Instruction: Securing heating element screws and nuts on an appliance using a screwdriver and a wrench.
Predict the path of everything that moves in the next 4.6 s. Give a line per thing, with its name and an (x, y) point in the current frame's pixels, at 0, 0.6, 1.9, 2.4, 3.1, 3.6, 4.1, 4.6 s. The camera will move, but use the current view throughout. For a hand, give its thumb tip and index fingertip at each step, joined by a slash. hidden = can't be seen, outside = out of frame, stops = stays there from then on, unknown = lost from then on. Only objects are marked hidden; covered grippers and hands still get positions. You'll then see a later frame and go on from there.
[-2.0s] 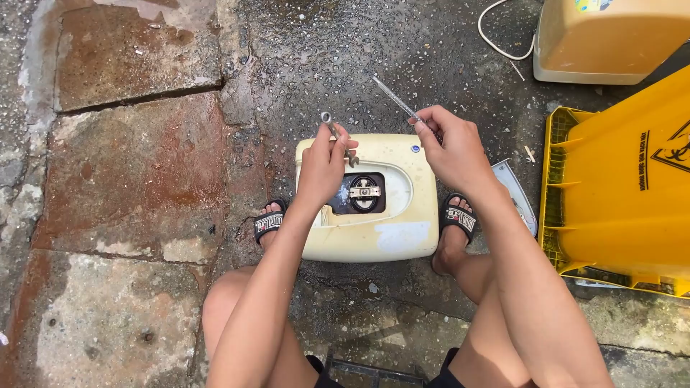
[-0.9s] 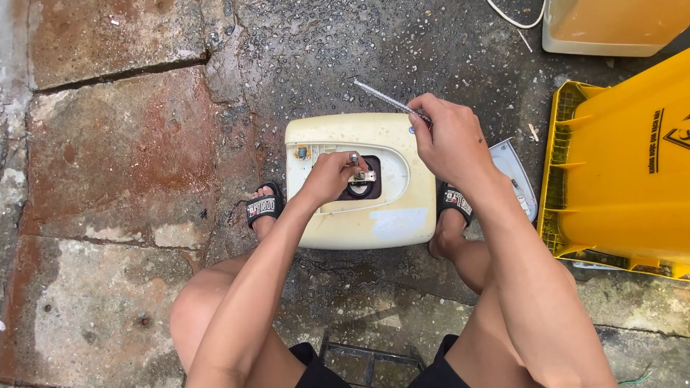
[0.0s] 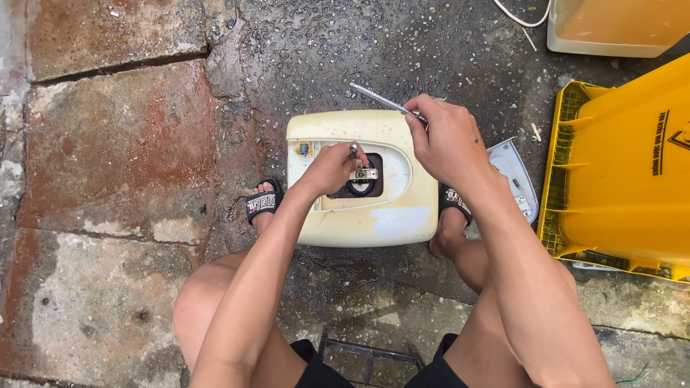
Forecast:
long metal screwdriver shaft: (391, 105) (400, 123) (372, 131) (365, 131) (363, 143) (357, 139) (350, 144) (347, 145)
left hand: (358, 163)/(364, 166) (360, 160)/(364, 164) (355, 160)/(362, 163) (358, 161)/(364, 162) (356, 163)/(359, 165) (357, 165)/(359, 166) (354, 169)/(358, 172) (355, 170)/(351, 177)
right hand: (414, 116)/(406, 113) (421, 122)/(414, 119) (382, 131)/(378, 134) (377, 130)/(372, 131) (371, 141)/(379, 141) (359, 134)/(356, 131) (347, 137)/(346, 143) (347, 141)/(346, 144)

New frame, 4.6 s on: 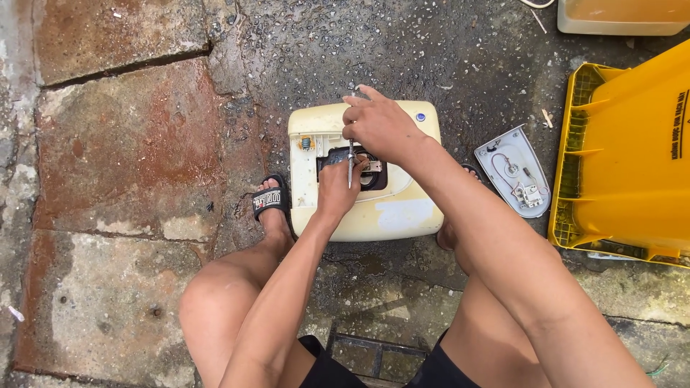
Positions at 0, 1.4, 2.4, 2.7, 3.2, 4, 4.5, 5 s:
small combination wrench: (351, 162) (354, 162) (355, 151) (349, 148) (348, 165) (349, 176) (352, 178) (345, 169)
long metal screwdriver shaft: (351, 140) (356, 143) (366, 136) (353, 131) (347, 142) (343, 158) (349, 160) (358, 144)
left hand: (360, 166)/(356, 173) (358, 168)/(356, 178) (360, 162)/(369, 162) (355, 157)/(362, 156) (354, 168)/(353, 175) (354, 173)/(354, 191) (361, 174)/(357, 190) (356, 169)/(359, 177)
right hand: (351, 137)/(350, 139) (354, 166)/(368, 132) (360, 152)/(378, 129) (353, 149)/(357, 127) (349, 166)/(343, 146) (356, 180)/(345, 162) (361, 188)/(357, 155) (346, 165)/(367, 146)

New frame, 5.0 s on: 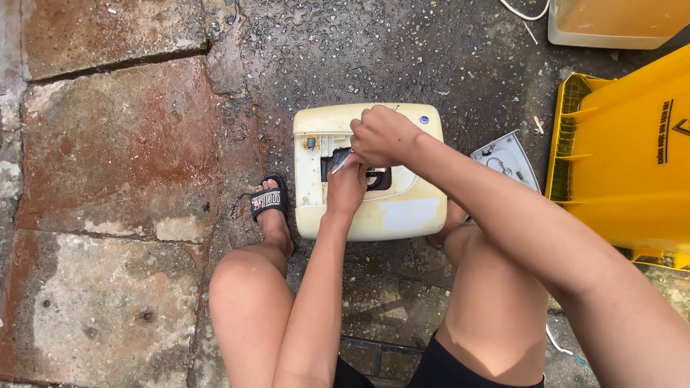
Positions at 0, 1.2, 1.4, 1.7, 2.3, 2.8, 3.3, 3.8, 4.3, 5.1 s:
left hand: (362, 164)/(364, 171) (360, 171)/(353, 186) (360, 170)/(355, 186) (362, 169)/(357, 183) (360, 171)/(359, 182) (364, 166)/(366, 176) (368, 173)/(367, 174) (368, 170)/(365, 174) (362, 174)/(357, 186) (366, 173)/(361, 185)
right hand: (353, 159)/(373, 142) (356, 179)/(354, 153) (357, 182)/(358, 153) (356, 179)/(362, 148) (355, 162)/(372, 141) (351, 155)/(377, 145) (360, 159)/(369, 152) (366, 164)/(361, 156) (358, 188)/(368, 157) (356, 180)/(372, 153)

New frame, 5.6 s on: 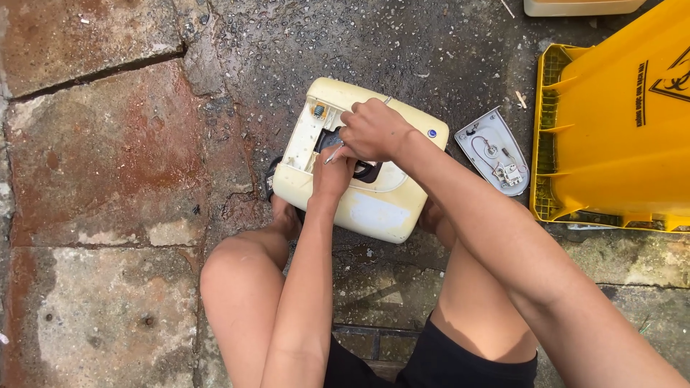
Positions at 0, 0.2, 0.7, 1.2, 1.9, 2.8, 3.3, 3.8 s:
small combination wrench: hidden hidden hidden (349, 132) (345, 151) hidden hidden (344, 121)
long metal screwdriver shaft: (359, 130) (363, 127) (372, 125) (356, 116) (350, 131) (357, 131) (364, 129) (359, 114)
left hand: (353, 154)/(350, 164) (352, 154)/(347, 164) (355, 149)/(354, 156) (360, 144)/(361, 149) (352, 154)/(349, 167) (356, 154)/(354, 157) (354, 155)/(351, 161) (349, 143)/(353, 148)
right hand: (342, 154)/(362, 137) (340, 141)/(362, 133) (336, 131)/(365, 124) (355, 136)/(353, 123) (344, 164)/(356, 136) (340, 157)/(364, 139) (342, 143)/(362, 138) (329, 130)/(359, 128)

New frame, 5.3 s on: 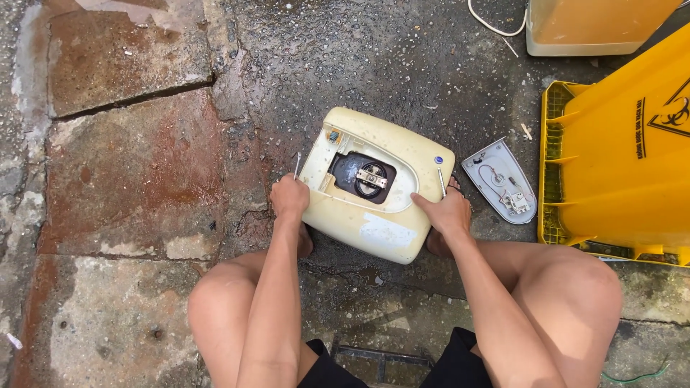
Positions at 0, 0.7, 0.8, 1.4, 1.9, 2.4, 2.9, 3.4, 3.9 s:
cream water heater: (373, 185) (373, 185) (372, 185) (373, 180) (370, 171) stops
small combination wrench: (296, 172) (293, 178) (292, 176) (298, 183) (305, 186) (315, 152) (358, 133) (363, 147) (378, 146)
long metal screwdriver shaft: (444, 192) (442, 183) (440, 183) (438, 164) (434, 146) (444, 113) (432, 98) (409, 94) (402, 109)
left hand: (295, 181)/(300, 185) (293, 184)/(297, 191) (293, 184)/(298, 192) (298, 195)/(299, 197) (305, 196)/(306, 204) (319, 159)/(325, 157) (360, 137)/(361, 133) (363, 148)/(364, 148) (373, 151)/(376, 148)
right hand: (412, 199)/(439, 197) (407, 195)/(446, 185) (408, 192)/(445, 184) (410, 177)/(440, 175) (408, 160)/(435, 156) (445, 124)/(435, 118) (440, 108)/(427, 102) (414, 99)/(404, 96) (408, 111)/(397, 110)

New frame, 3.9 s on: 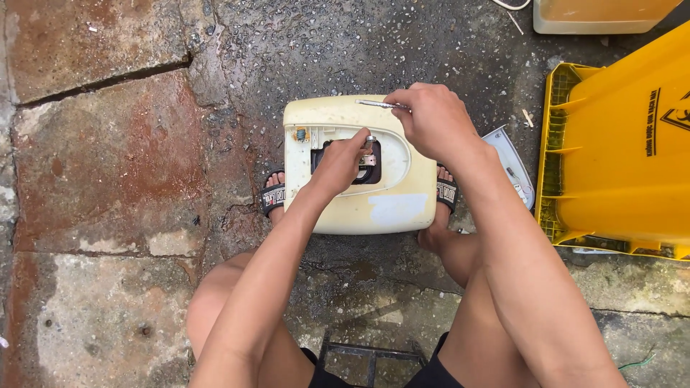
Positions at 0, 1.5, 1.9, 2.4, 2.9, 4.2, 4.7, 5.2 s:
long metal screwdriver shaft: (395, 106) (394, 122) (397, 128) (409, 122) (373, 93) (376, 102) (385, 108) (403, 116)
left hand: (362, 149)/(365, 146) (363, 152)/(363, 156) (360, 155)/(362, 156) (361, 155)/(361, 157) (353, 154)/(351, 153) (353, 155)/(356, 156) stops
right hand: (401, 108)/(388, 106) (379, 138)/(404, 122) (378, 142)/(409, 132) (386, 142)/(406, 131) (367, 104)/(369, 103) (369, 115)/(369, 111) (384, 116)/(379, 109) (384, 137)/(402, 121)

